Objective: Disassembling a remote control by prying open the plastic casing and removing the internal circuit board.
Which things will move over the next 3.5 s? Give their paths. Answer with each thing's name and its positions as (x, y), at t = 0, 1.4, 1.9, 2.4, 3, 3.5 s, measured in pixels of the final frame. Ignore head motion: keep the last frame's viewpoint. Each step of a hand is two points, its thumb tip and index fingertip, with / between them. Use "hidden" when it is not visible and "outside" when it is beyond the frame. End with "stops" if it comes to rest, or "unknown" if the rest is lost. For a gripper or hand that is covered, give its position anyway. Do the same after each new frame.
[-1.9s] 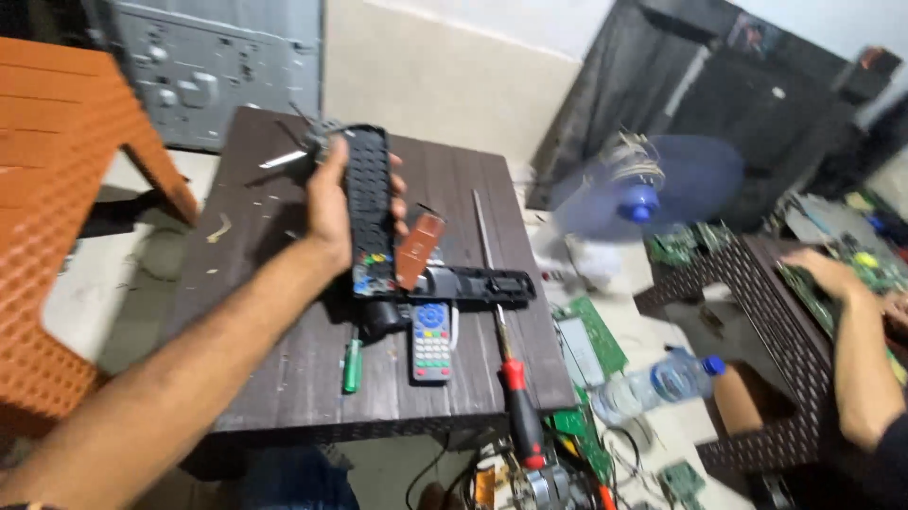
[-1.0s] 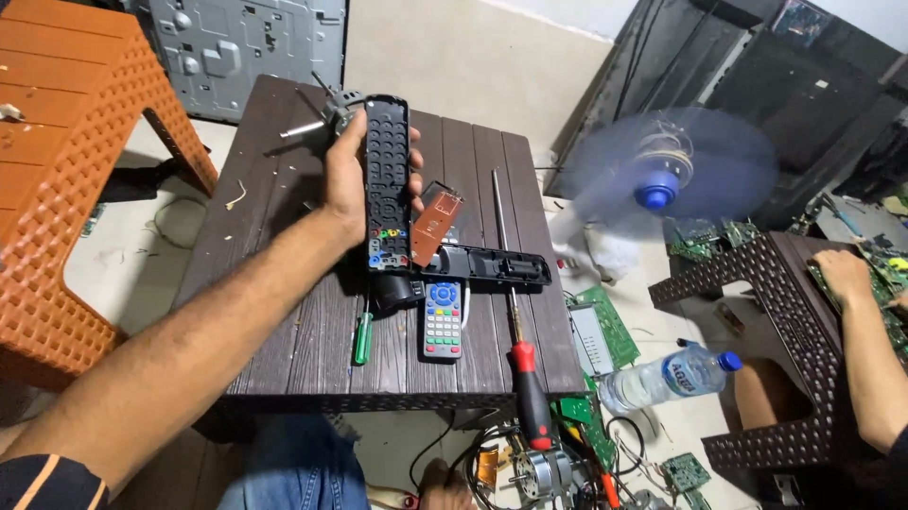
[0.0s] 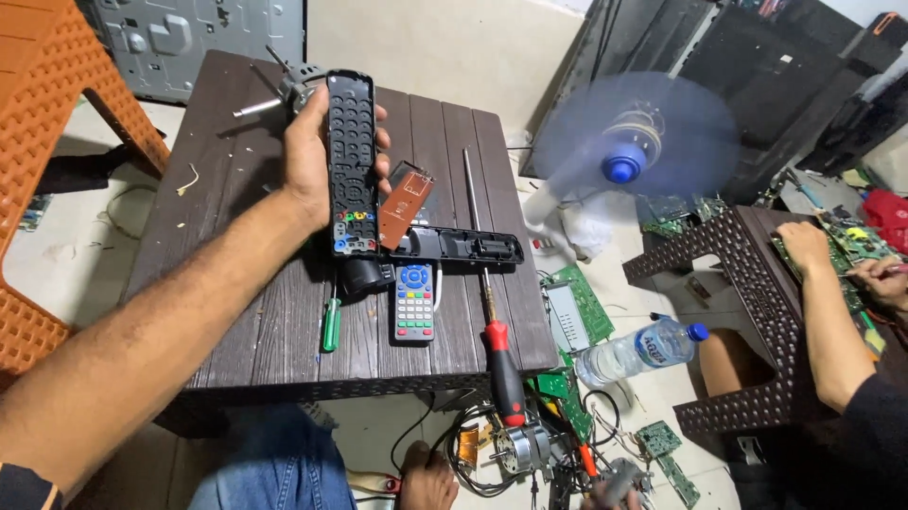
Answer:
black smartphone: (619, 484) (642, 343) (638, 352) (635, 351) (627, 359) (623, 364)
right hand: (409, 465)/(419, 449) (632, 369)/(674, 335) (631, 377)/(670, 342) (626, 378)/(664, 343) (621, 383)/(655, 347) (617, 386)/(650, 349)

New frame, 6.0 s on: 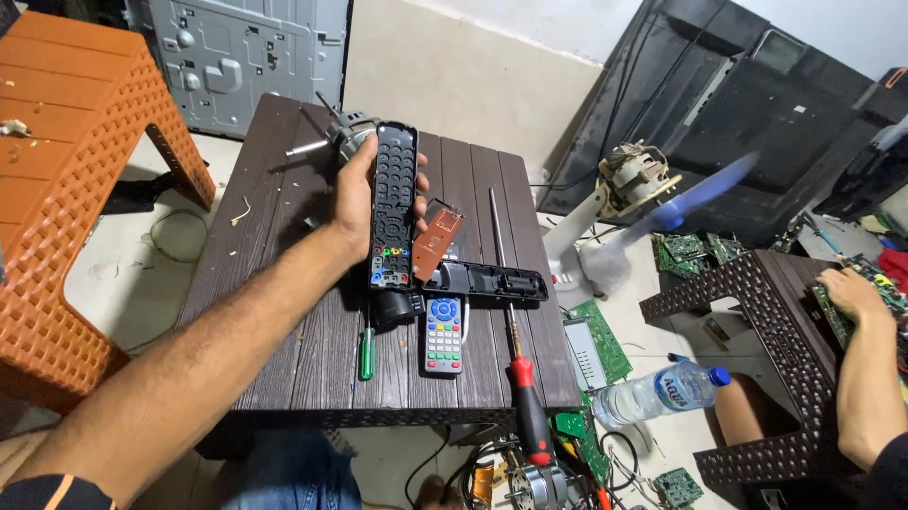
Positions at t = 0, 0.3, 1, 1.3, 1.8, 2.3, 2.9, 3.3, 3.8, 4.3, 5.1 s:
black remote front casing with keypad: (393, 204) (392, 200) (387, 196) (392, 201) (412, 223) (423, 232) stops
brown and green remote circuit board: (434, 241) (434, 241) (424, 236) (447, 231) (506, 261) (465, 258) (445, 257) (431, 252) (428, 252) (471, 226) (417, 237)
left hand: (369, 131)/(421, 156) (367, 130)/(419, 154) (350, 123)/(408, 142) (359, 128)/(415, 149) (386, 146)/(441, 171) (405, 160)/(448, 180) (399, 168)/(423, 173) (400, 161)/(454, 187) (402, 163)/(456, 188) (404, 164)/(450, 185) (404, 171)/(450, 192)

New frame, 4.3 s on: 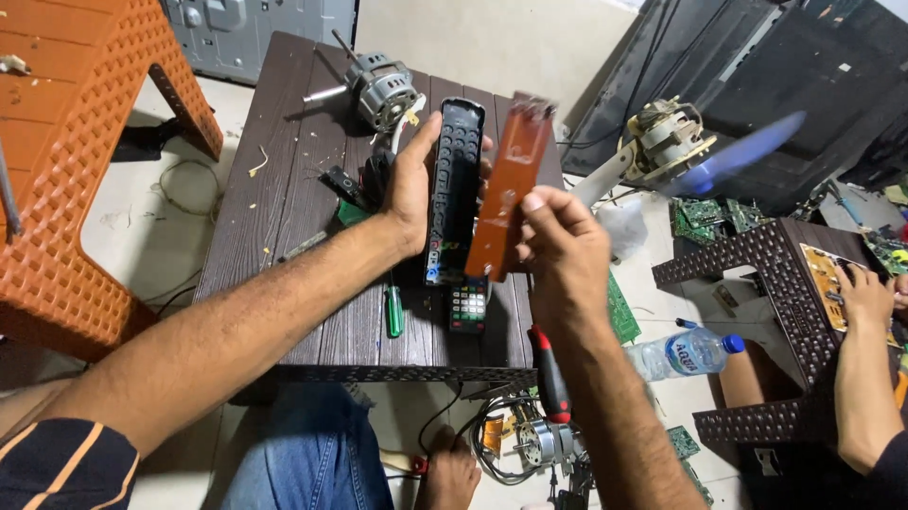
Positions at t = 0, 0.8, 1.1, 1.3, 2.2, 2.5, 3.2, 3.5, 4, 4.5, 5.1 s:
brown and green remote circuit board: (509, 187) (450, 197) (447, 203) (450, 202) (501, 176) (497, 175) (520, 157) (532, 158) (483, 192) (456, 198) (466, 207)
left hand: (433, 114)/(481, 141) (431, 122)/(479, 148) (428, 115)/(481, 145) (425, 113)/(480, 146) (423, 113)/(479, 143) (423, 109)/(463, 148) (419, 112)/(476, 144) (419, 111)/(478, 143) (436, 115)/(451, 123) (425, 113)/(478, 143) (427, 113)/(481, 147)
right hand: (525, 197)/(527, 196) (446, 259)/(479, 234) (447, 272)/(464, 292) (458, 274)/(472, 287) (513, 250)/(509, 249) (507, 262)/(506, 244) (526, 258)/(525, 248) (523, 259)/(523, 252) (483, 278)/(488, 266) (465, 275)/(467, 272) (488, 282)/(487, 293)

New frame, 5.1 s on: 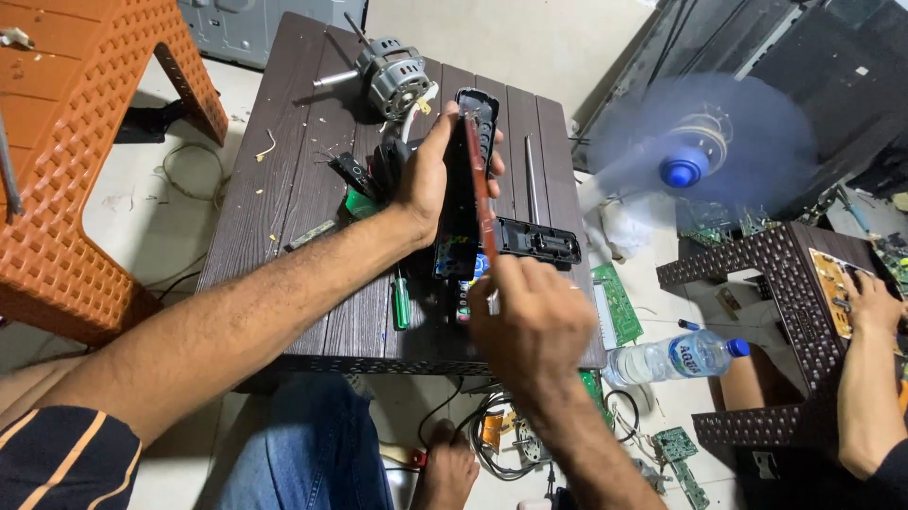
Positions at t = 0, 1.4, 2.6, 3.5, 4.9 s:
left hand: (445, 99)/(497, 137) (434, 104)/(495, 132) (438, 109)/(496, 134) (458, 111)/(466, 157) (478, 143)/(510, 132)
right hand: (501, 275)/(501, 287) (437, 275)/(477, 219) (489, 264)/(488, 213) (505, 261)/(493, 218) (444, 278)/(476, 225)

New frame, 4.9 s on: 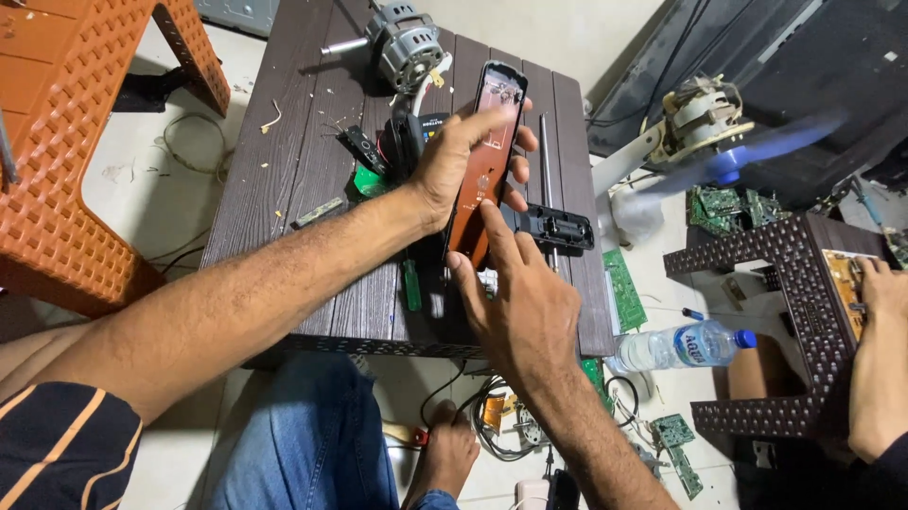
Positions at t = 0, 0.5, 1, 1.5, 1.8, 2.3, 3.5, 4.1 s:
black remote back cover: (535, 225) (535, 225) (535, 225) (545, 223) (562, 222) (623, 169) (576, 196) (630, 187)
left hand: (500, 111)/(532, 102) (510, 128)/(533, 103) (514, 134)/(535, 126) (512, 119)/(529, 128) (508, 105)/(526, 122) (517, 90)/(531, 109) (500, 81)/(524, 127) (472, 76)/(537, 111)
right hand: (456, 256)/(492, 201) (483, 244)/(515, 214) (540, 230)/(535, 227) (573, 260)/(573, 210) (587, 257)/(593, 213) (611, 260)/(653, 228) (611, 263)/(572, 230) (650, 247)/(588, 222)

